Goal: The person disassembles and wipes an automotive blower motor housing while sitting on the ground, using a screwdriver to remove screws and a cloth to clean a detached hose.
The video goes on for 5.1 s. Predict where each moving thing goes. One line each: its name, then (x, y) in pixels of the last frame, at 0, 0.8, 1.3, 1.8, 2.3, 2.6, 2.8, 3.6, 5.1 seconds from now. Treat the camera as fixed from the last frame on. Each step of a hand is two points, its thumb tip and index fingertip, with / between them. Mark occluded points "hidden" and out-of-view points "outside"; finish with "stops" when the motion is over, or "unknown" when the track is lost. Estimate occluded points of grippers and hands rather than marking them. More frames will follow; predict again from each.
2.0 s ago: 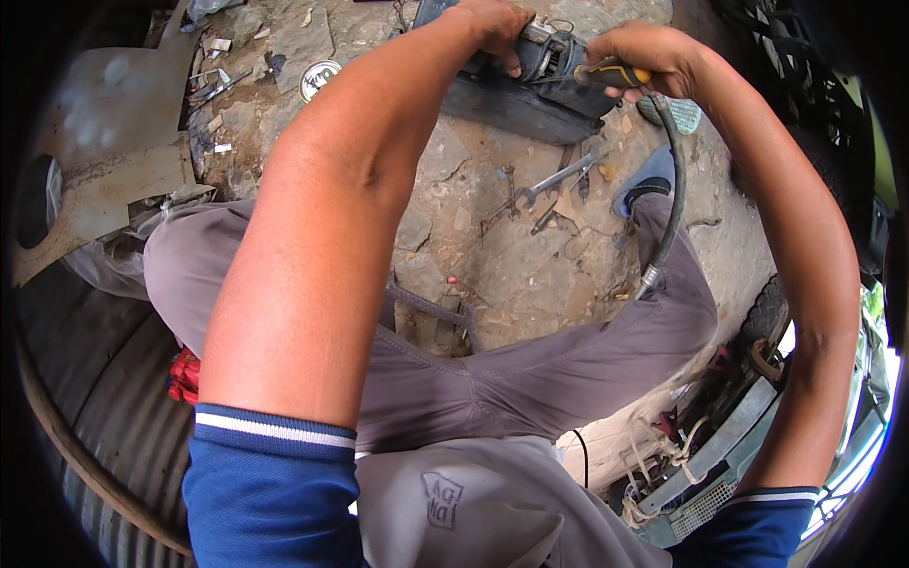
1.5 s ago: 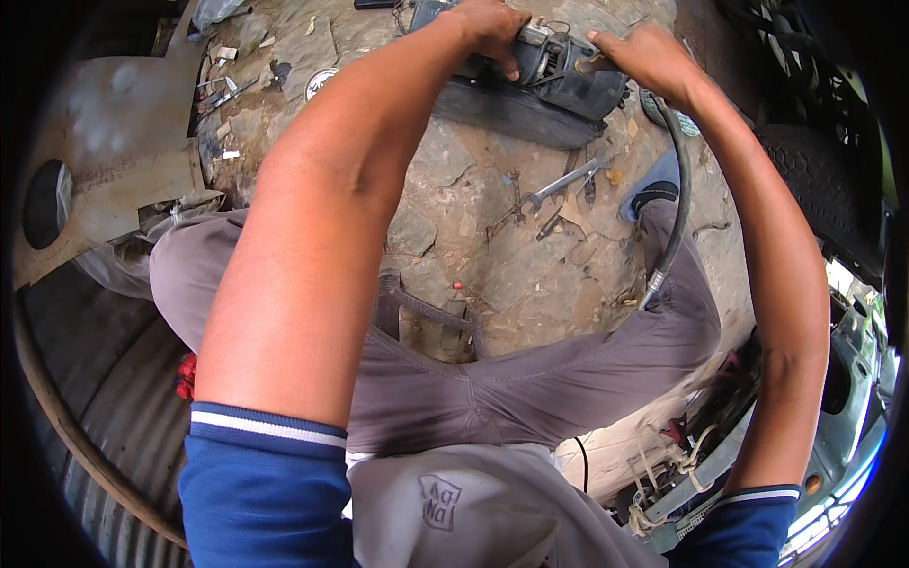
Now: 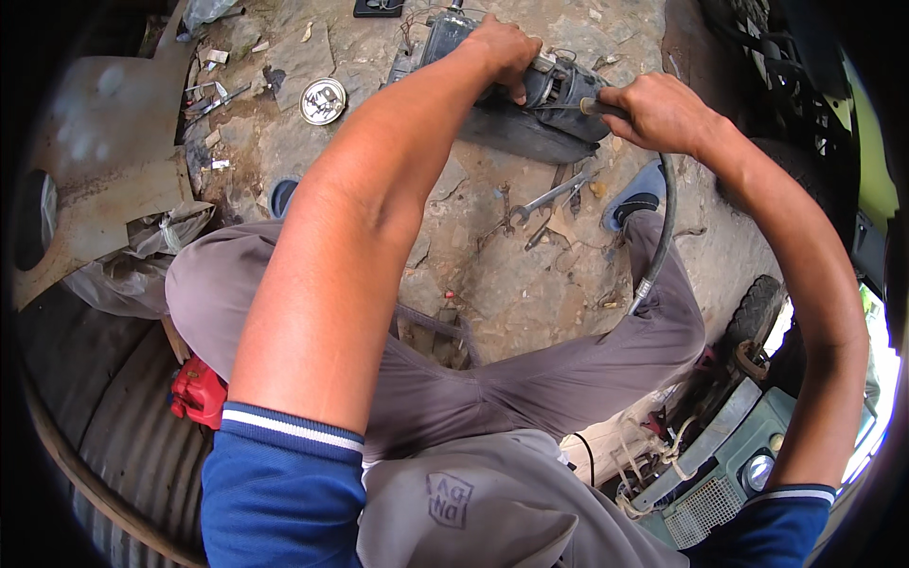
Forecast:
black blower motor housing: (528, 102) (506, 100) (517, 89) (512, 74) (508, 68) (504, 72) (507, 81) (513, 83) (519, 99)
yellow and black screwdriver: (591, 106) (586, 112) (615, 94) (589, 172) (569, 166) (578, 159) (585, 155) (553, 151) (515, 167)
left hand: (516, 99)/(527, 54) (448, 88)/(490, 17) (449, 77)/(490, 9) (447, 50)/outside (447, 47)/outside (451, 54)/outside (460, 64)/outside (469, 71)/(488, 6) (445, 94)/(475, 16)
right hand: (615, 120)/(613, 104) (595, 107)/(607, 99) (629, 99)/(639, 82) (608, 188)/(607, 189) (590, 184)/(589, 184) (602, 178)/(599, 176) (607, 175)/(603, 175) (559, 169)/(572, 170) (508, 186)/(496, 195)

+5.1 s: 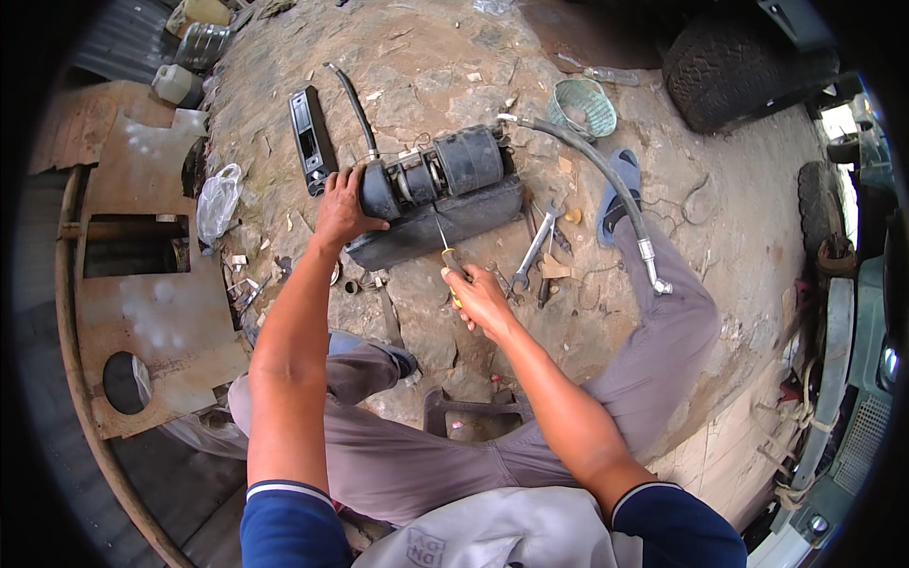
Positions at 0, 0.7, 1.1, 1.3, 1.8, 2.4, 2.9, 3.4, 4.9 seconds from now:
right hand: (446, 272)/(452, 282) (451, 260)/(454, 280) (451, 264)/(458, 274) (450, 269)/(463, 271) (454, 268)/(467, 270) (451, 267)/(459, 274) (451, 267)/(459, 271) (446, 267)/(453, 284) (458, 265)/(453, 275)

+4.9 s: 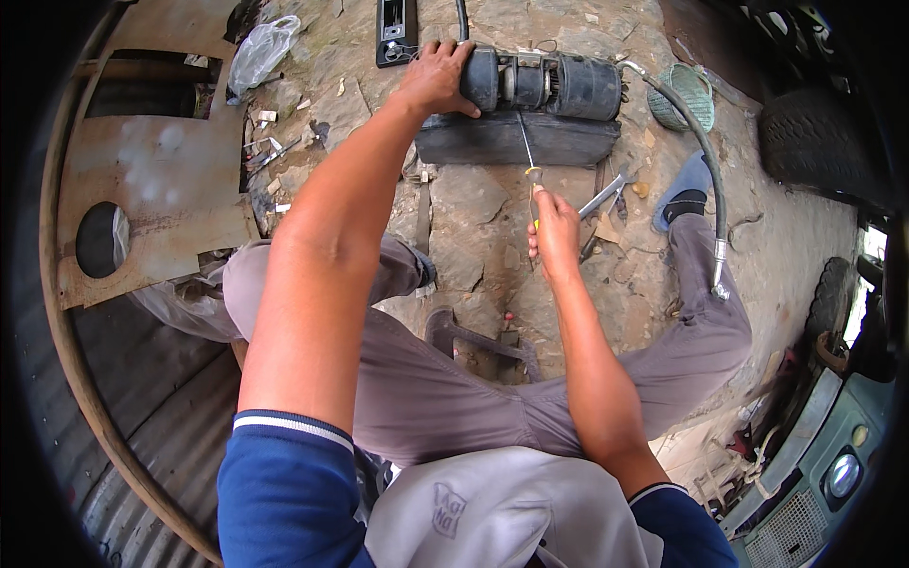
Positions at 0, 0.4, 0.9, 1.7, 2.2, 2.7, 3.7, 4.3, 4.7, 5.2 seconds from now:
black blower motor housing: (523, 111) (523, 110) (527, 110) (524, 112) (522, 112) (523, 108) (512, 92) (517, 86) (513, 86) (520, 93)
yellow and black screwdriver: (534, 172) (518, 172) (533, 174) (524, 169) (525, 174) (523, 171) (527, 226) stops
left hand: (472, 111)/(472, 41) (474, 112)/(474, 44) (472, 112)/(473, 44) (473, 114)/(474, 44) (473, 111)/(475, 46) (474, 109)/(474, 44) (458, 83)/(461, 23) (482, 68)/(425, 27) (470, 66)/(428, 53) (466, 76)/(445, 73)
right hand: (543, 187)/(528, 196) (538, 179)/(517, 185) (526, 190)/(525, 199) (554, 173)/(522, 169) (540, 181)/(521, 186) (539, 174)/(532, 184) (530, 247)/(538, 236) (617, 91)/(629, 93) (552, 63)/(610, 45) (564, 84)/(613, 60)

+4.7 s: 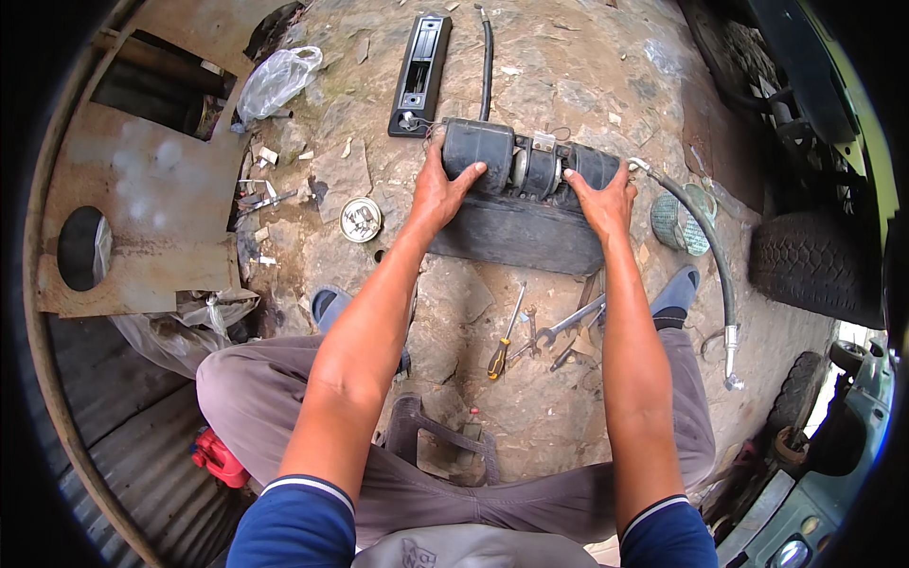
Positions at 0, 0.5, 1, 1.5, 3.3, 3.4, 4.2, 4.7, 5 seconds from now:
black blower motor housing: (523, 196) (529, 207) (524, 235) (533, 234) (512, 298) (514, 299) (502, 298) (499, 304) (508, 292)
left hand: (485, 168)/(443, 139) (478, 180)/(457, 168) (459, 199)/(430, 224) (459, 184)/(438, 198) (417, 296)/(429, 317) (416, 296)/(429, 317) (413, 300)/(425, 323) (411, 305)/(421, 329) (411, 312)/(421, 327)
right hand: (568, 177)/(630, 162) (575, 204)/(631, 182) (562, 258)/(628, 233) (577, 267)/(630, 237) (562, 357)/(599, 319) (562, 357)/(599, 318) (519, 313)/(519, 297) (522, 293)/(510, 281) (479, 297)/(477, 293)

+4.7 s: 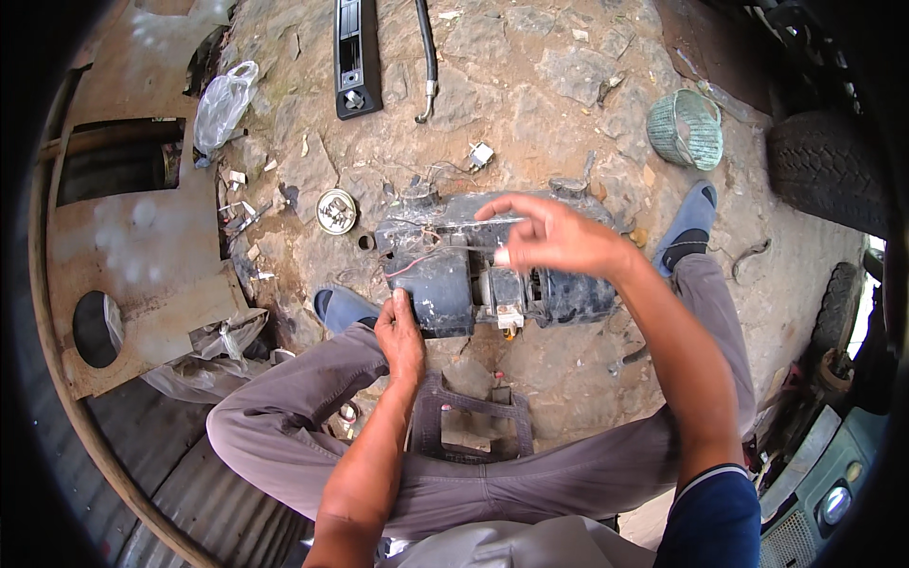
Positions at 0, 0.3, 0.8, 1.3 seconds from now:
left hand: (396, 289)/(414, 310) (397, 296)/(415, 306) (411, 294)/(418, 314) (420, 286)/(426, 304)
right hand: (495, 259)/(484, 246) (451, 271)/(453, 266) (412, 232)/(452, 241) (396, 272)/(400, 257)

